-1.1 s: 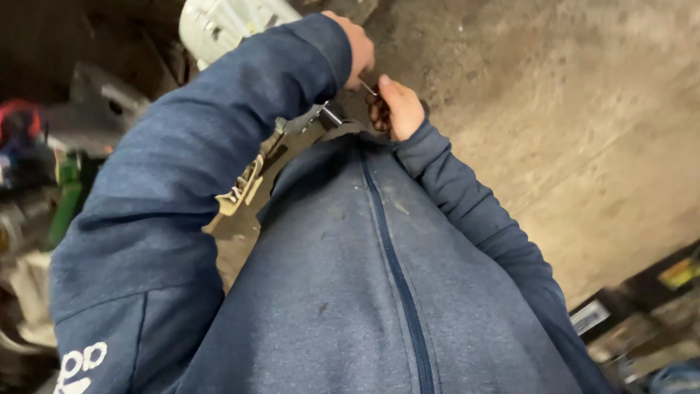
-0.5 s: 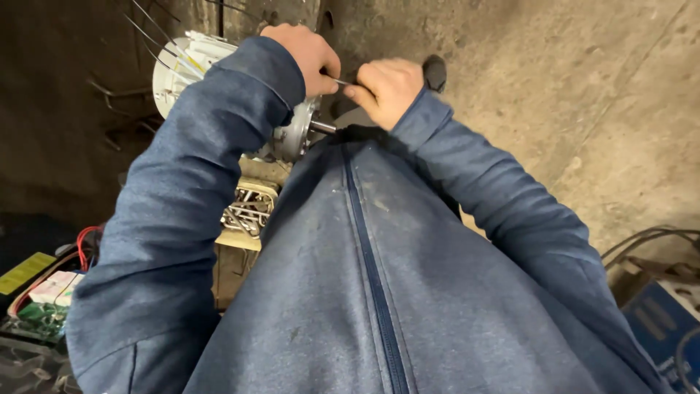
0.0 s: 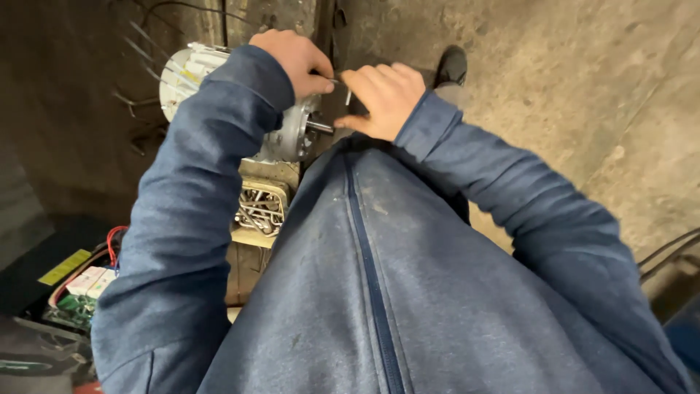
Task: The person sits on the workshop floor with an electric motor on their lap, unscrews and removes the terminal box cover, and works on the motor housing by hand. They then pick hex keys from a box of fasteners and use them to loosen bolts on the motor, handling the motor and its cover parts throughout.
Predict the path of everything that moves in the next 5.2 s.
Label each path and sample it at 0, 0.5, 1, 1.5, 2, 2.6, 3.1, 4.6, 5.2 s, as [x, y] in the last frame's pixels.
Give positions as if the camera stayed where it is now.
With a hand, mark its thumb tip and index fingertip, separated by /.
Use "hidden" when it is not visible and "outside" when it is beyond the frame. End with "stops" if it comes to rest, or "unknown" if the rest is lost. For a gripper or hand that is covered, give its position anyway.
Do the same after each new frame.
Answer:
right hand: [338, 122]/[346, 78] [333, 87]/[362, 79] [342, 84]/[351, 42] [339, 91]/[359, 66] [339, 84]/[348, 104] [337, 81]/[339, 110] [333, 103]/[341, 72] [339, 85]/[341, 59] [326, 91]/[341, 74]

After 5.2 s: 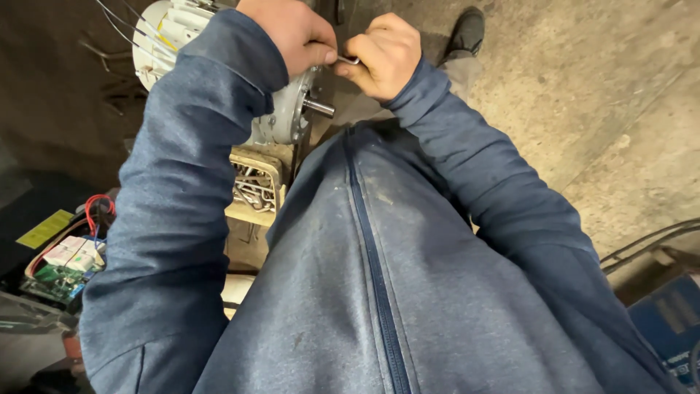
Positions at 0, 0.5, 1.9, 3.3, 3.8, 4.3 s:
small silver hex key: [346, 60] [342, 60] [368, 51] [335, 136] [331, 136] [328, 130]
left hand: [334, 55]/[332, 48] [328, 58]/[327, 54] [345, 140]/[340, 132] [334, 127]/[338, 120] [326, 129]/[330, 124] [319, 127]/[323, 123]
right hand: [334, 72]/[353, 54] [352, 71]/[354, 35] [385, 69]/[389, 58] [334, 161]/[334, 147] [332, 159]/[339, 151] [337, 145]/[344, 152]

